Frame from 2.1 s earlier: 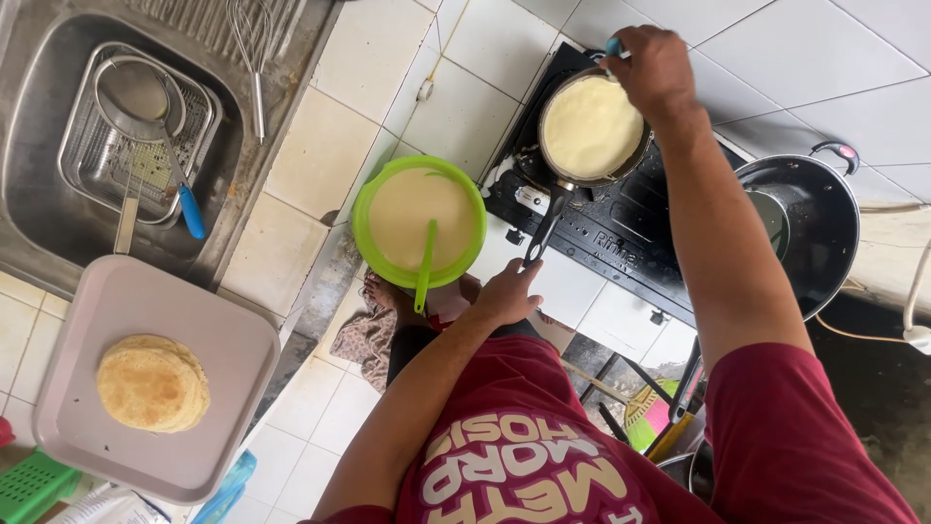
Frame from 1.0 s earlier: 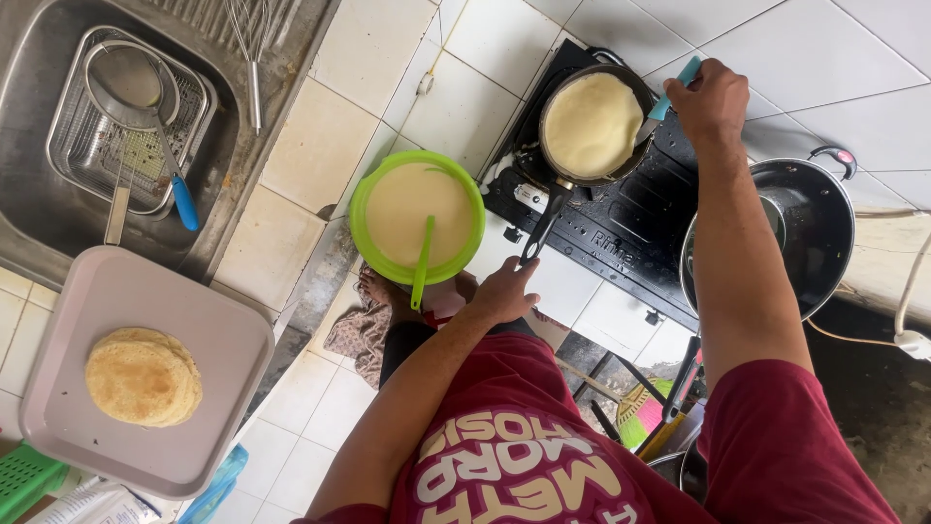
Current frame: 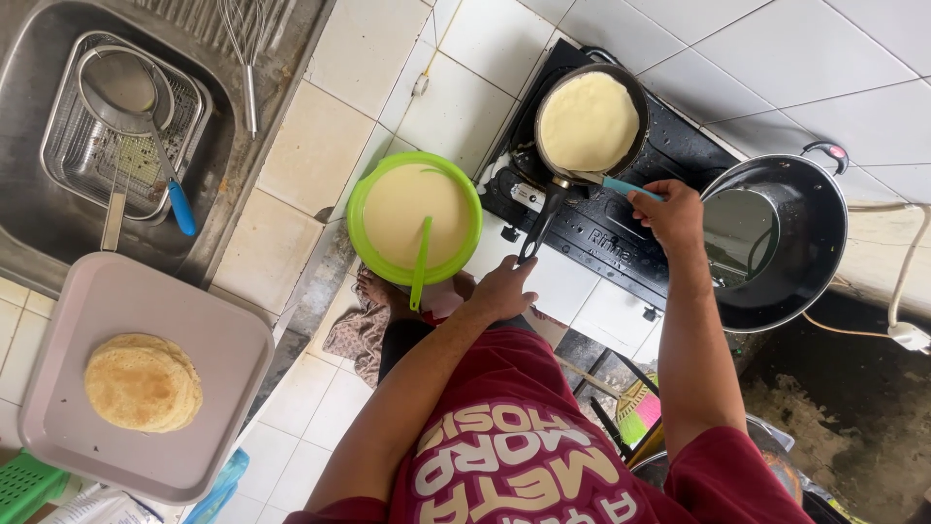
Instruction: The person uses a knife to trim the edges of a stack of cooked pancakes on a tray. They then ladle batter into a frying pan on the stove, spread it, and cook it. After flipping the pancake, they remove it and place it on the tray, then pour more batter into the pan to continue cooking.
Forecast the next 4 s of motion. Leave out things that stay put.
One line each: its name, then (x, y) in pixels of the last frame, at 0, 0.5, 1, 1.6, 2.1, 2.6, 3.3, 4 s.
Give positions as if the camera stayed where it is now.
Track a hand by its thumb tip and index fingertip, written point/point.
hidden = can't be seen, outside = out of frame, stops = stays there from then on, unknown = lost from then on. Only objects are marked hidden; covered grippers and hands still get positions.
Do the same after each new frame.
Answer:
knife with light blue handle: (611, 183) (572, 182) (552, 164) (537, 131) (553, 103) (548, 66) (648, 85) (652, 157)
right hand: (633, 198)/(646, 194) (583, 202)/(596, 201) (554, 196)/(549, 181) (516, 167)/(512, 147) (519, 132)/(525, 131) (545, 71)/(564, 86) (653, 44)/(661, 60) (694, 138)/(701, 138)

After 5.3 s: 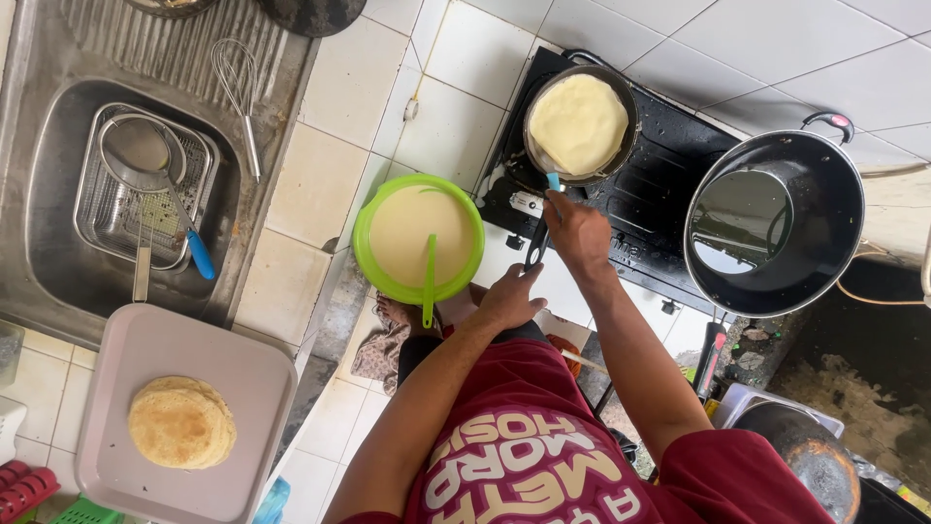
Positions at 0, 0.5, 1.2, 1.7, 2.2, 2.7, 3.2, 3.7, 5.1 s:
knife with light blue handle: (553, 178) (539, 160) (530, 125) (518, 87) (585, 67) (633, 82) (647, 126) (631, 166) (560, 179)
right hand: (548, 205)/(548, 198) (527, 189)/(526, 175) (503, 162)/(508, 140) (498, 94)/(522, 91) (549, 31)/(567, 32) (646, 23)/(654, 50) (674, 96)/(692, 115) (656, 167)/(667, 161) (562, 208)/(569, 200)

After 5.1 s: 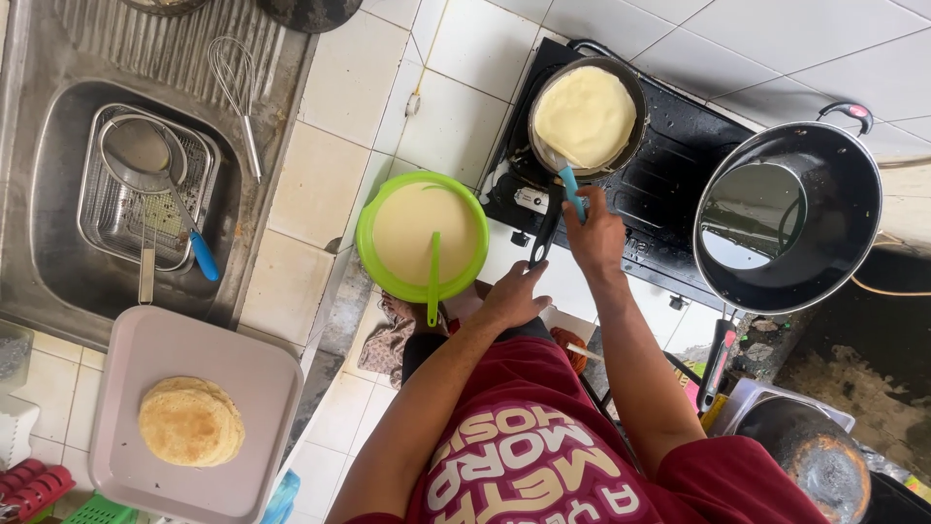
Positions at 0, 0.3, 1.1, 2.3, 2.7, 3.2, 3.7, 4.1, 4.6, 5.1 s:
knife with light blue handle: (567, 176) (556, 169) (532, 133) (567, 60) (595, 55) (624, 60) (640, 100) (656, 137) (647, 166) (643, 167)
right hand: (569, 205)/(577, 197) (542, 198)/(540, 190) (511, 169)/(510, 148) (541, 45)/(555, 38) (579, 26)/(601, 22) (613, 18)/(639, 23) (658, 58)/(666, 77) (697, 109)/(702, 135) (680, 172)/(684, 162) (670, 169)/(674, 158)

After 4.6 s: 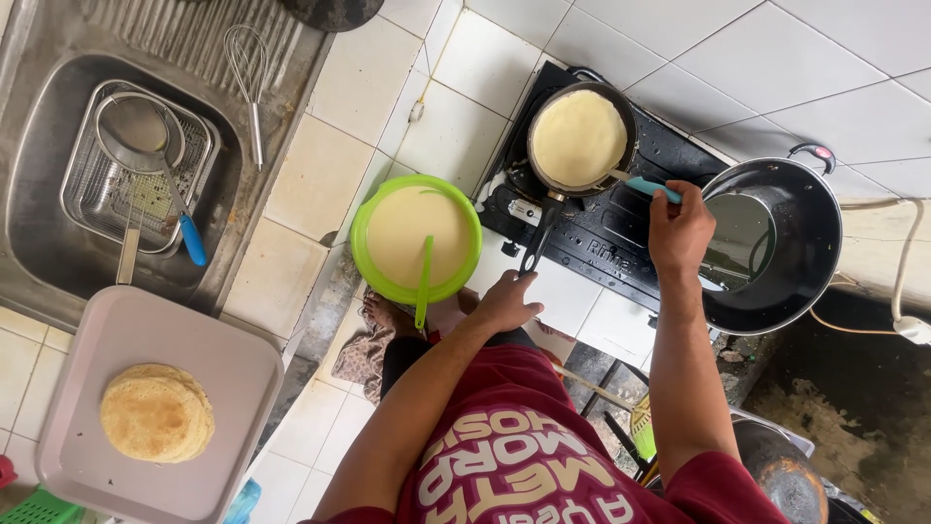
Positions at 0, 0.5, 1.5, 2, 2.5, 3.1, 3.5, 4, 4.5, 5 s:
knife with light blue handle: (639, 183) (636, 184) (344, 268) (283, 259) stops
left hand: (541, 306)/(534, 273) (538, 308)/(531, 277) (325, 380)/(339, 371) (231, 463)/(243, 452) (197, 484)/(207, 470) (244, 448)/(258, 436) (291, 441)/(303, 428) (308, 458)/(320, 443) (324, 484)/(336, 471) (331, 480)/(342, 469)
right hand: (669, 192)/(672, 183) (659, 189)/(664, 179) (362, 303)/(373, 284) (290, 294)/(296, 276) (285, 287)/(299, 273) outside outside outside outside outside

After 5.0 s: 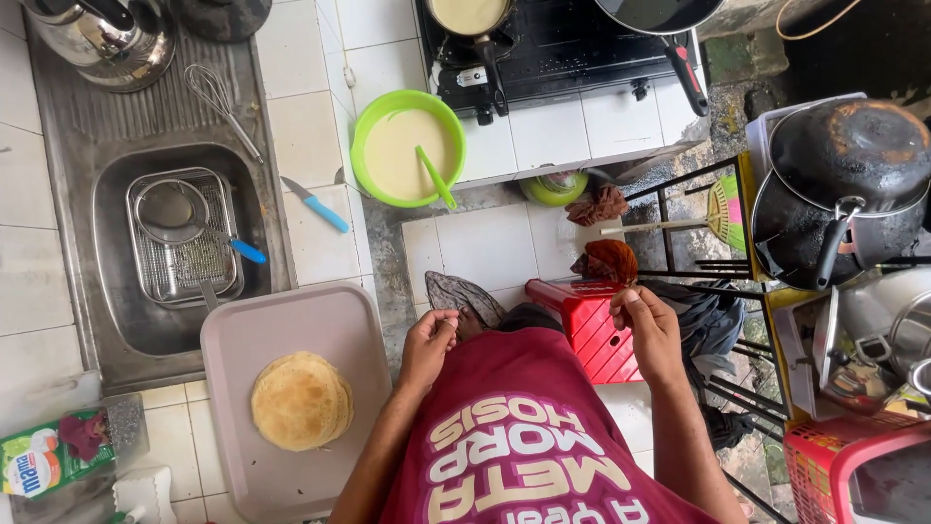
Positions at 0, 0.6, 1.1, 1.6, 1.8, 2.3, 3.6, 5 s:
small black frying pan: (470, 9) (470, 9) (470, 9) (470, 9) (470, 9) (470, 9) outside (331, 116)
thin round pancake: (467, 10) (467, 10) (467, 10) (467, 10) (467, 10) (467, 10) (467, 10) (334, 120)
left hand: (452, 322)/(456, 314) (451, 299)/(456, 292) (429, 240)/(433, 234) (428, 230)/(428, 223) (416, 241)/(416, 234) (390, 260)/(389, 249) (409, 223)/(408, 217) (413, 303)/(410, 294)
right hand: (631, 294)/(611, 306) (575, 278)/(563, 293) (540, 157)/(538, 176) (501, 153)/(504, 162) (481, 171)/(481, 175) (454, 199)/(460, 196) (500, 84)/(501, 92) (453, 143)/(435, 172)

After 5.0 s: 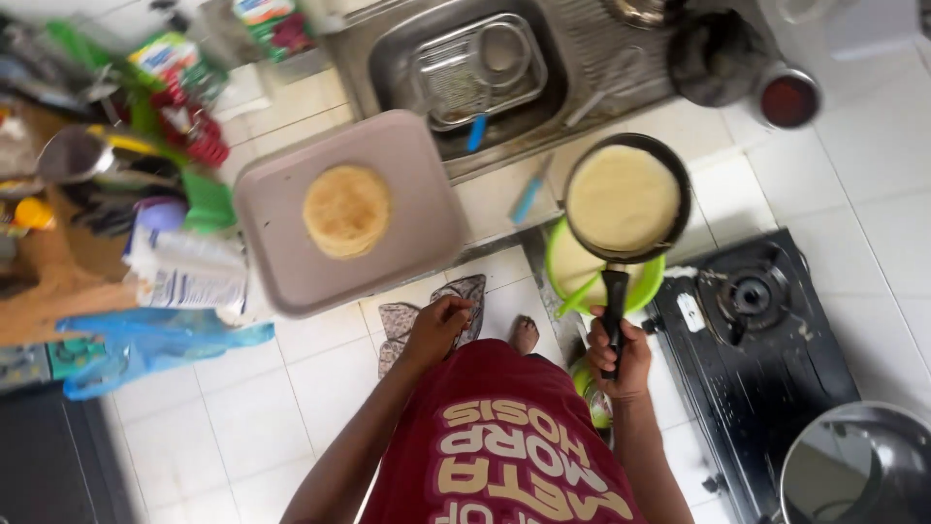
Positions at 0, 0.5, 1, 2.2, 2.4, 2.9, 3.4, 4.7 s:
small black frying pan: (627, 198) (396, 175) (338, 209) (761, 312) (801, 322) (812, 299) (803, 297) (811, 292)
thin round pancake: (623, 198) (402, 176) hidden (347, 207) stops
left hand: (464, 311)/(471, 304) (338, 353)/(347, 342) (296, 356)/(305, 347) (474, 297)/(483, 295) (533, 298)/(539, 295) (568, 301)/(570, 298) (554, 294)/(556, 292) (715, 344)/(688, 341)
right hand: (625, 323)/(593, 307) (452, 270)/(423, 275) (395, 271)/(400, 256) (666, 359)/(661, 365) (704, 364)/(691, 373) (717, 344)/(709, 349) (734, 370)/(740, 374) (671, 437)/(661, 427)

